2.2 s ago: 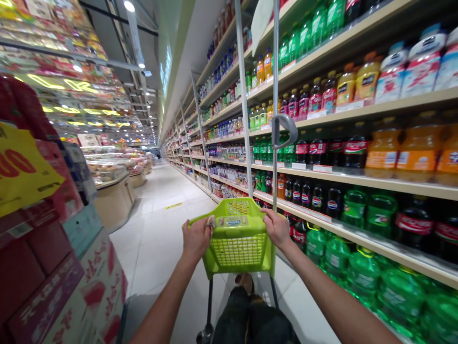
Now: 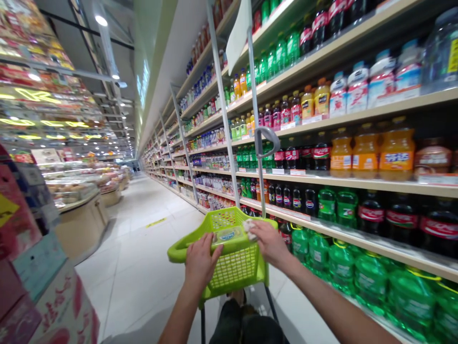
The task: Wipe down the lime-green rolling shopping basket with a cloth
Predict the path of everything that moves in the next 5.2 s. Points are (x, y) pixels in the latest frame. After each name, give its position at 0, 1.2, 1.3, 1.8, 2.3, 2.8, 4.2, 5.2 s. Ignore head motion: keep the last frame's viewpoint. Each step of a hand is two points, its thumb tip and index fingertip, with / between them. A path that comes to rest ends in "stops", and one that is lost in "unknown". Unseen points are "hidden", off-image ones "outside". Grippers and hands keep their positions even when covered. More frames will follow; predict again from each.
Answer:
small white cloth: (250, 227) (240, 233) (259, 225) (257, 225) (248, 222) (242, 224) (213, 232) (213, 233)
left hand: (219, 245)/(214, 235) (227, 250)/(218, 237) (227, 250)/(218, 236) (204, 255)/(205, 242) (207, 255)/(209, 241) (203, 258)/(208, 242) (214, 240)/(214, 226) (213, 235)/(215, 228)
right hand: (258, 237)/(247, 230) (254, 243)/(240, 236) (262, 236)/(250, 228) (260, 237)/(247, 225) (252, 235)/(240, 223) (246, 236)/(235, 225) (243, 228)/(240, 217) (248, 231)/(243, 221)

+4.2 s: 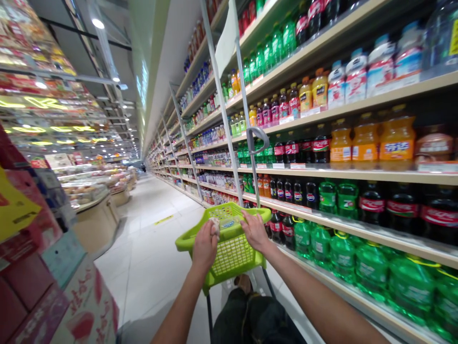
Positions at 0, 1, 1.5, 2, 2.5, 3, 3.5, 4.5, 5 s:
small white cloth: (215, 226) (214, 227) (220, 226) (227, 225) (235, 224) (242, 221) (246, 222) (222, 227) (223, 225)

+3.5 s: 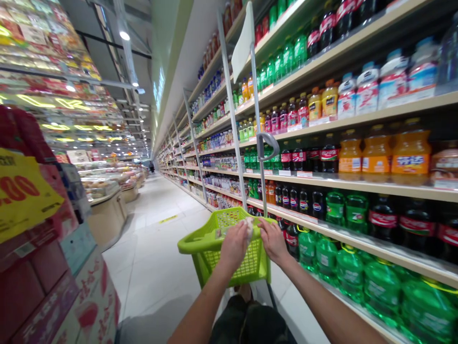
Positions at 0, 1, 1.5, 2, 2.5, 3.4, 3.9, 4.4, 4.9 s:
small white cloth: (249, 226) (226, 229) (227, 228) (211, 233) (205, 234) (208, 237) (237, 232) (263, 228) (264, 216)
left hand: (245, 235)/(248, 226) (221, 239)/(224, 229) (222, 236)/(226, 227) (204, 239)/(207, 230) (201, 238)/(205, 232) (202, 244)/(204, 234) (223, 236)/(220, 219) (212, 249)/(209, 238) (212, 249)/(208, 239)
right hand: (262, 229)/(256, 220) (254, 233)/(248, 226) (254, 233)/(249, 226) (256, 233)/(250, 226) (257, 234)/(251, 227) (259, 233)/(253, 227) (225, 237)/(218, 225) (263, 229)/(255, 222) (266, 217)/(259, 217)

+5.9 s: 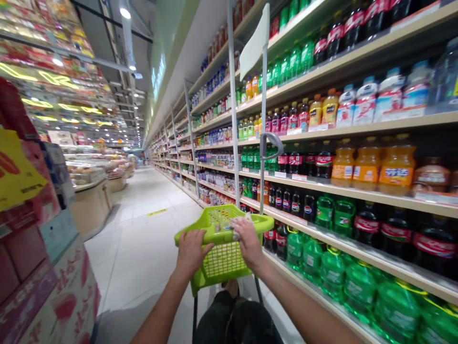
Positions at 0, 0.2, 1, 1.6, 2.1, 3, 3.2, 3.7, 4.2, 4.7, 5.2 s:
lime-green rolling shopping basket: (223, 247) (221, 247) (224, 245) (222, 248) (223, 246) (220, 241) (219, 233) (215, 216) (215, 215) (209, 218) (210, 224)
small white cloth: (240, 226) (224, 229) (239, 222) (225, 224) (239, 220) (236, 215) (239, 212) (214, 207) (218, 204) (225, 208) (238, 205)
left hand: (211, 241)/(206, 233) (210, 241)/(206, 233) (212, 240)/(208, 232) (211, 240)/(207, 232) (213, 242)/(208, 233) (212, 237)/(207, 229) (210, 234)/(206, 224) (205, 223)/(206, 216) (212, 219)/(207, 218) (209, 224)/(211, 218) (212, 231)/(217, 219)
right hand: (244, 236)/(235, 225) (234, 239)/(223, 233) (242, 233)/(235, 220) (225, 238)/(220, 224) (242, 229)/(237, 220) (240, 224)/(234, 216) (243, 219)/(237, 212) (218, 214)/(212, 209) (219, 212)/(213, 207) (230, 210)/(224, 206) (238, 213)/(231, 208)

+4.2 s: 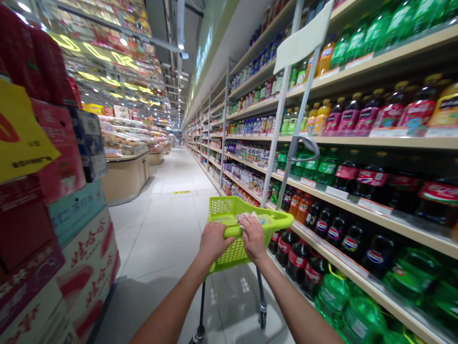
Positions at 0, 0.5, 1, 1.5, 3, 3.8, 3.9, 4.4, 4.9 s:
lime-green rolling shopping basket: (239, 234) (230, 236) (229, 242) (228, 245) (229, 249) (231, 251) (231, 251) (234, 250) (237, 249)
small white cloth: (245, 219) (255, 229) (274, 230) (277, 230) (289, 248) (253, 243) (258, 240) (257, 273) (262, 267)
left hand: (233, 238)/(228, 233) (229, 243)/(232, 233) (231, 250)/(239, 234) (233, 261)/(243, 240) (226, 265)/(232, 243) (224, 275)/(232, 249) (224, 276)/(232, 249) (226, 276)/(234, 249) (220, 274)/(224, 250)
right hand: (244, 231)/(238, 221) (261, 235)/(254, 226) (271, 241)/(262, 231) (279, 243)/(271, 233) (295, 267)/(284, 253) (258, 253)/(248, 247) (264, 251)/(254, 243) (263, 282)/(252, 271) (269, 281)/(258, 270)

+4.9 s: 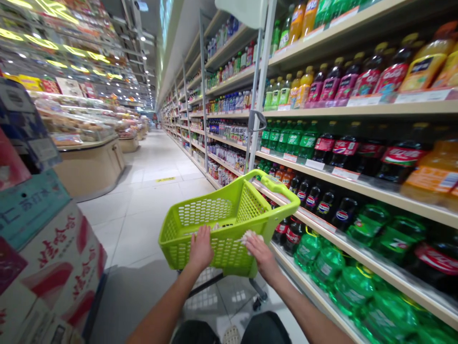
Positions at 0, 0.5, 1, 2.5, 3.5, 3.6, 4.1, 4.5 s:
small white cloth: (248, 237) (233, 228) (217, 232) (214, 234) (234, 238) (234, 223) (255, 224) (274, 208)
left hand: (208, 249)/(212, 227) (203, 254)/(210, 231) (183, 258)/(193, 234) (181, 253)/(193, 232) (202, 249)/(211, 229) stops
right hand: (254, 248)/(244, 240) (239, 245)/(228, 237) (222, 246)/(212, 240) (214, 250)/(205, 245) (238, 246)/(228, 239) (242, 242)/(232, 235) (262, 240)/(252, 232) (276, 228)/(267, 217)

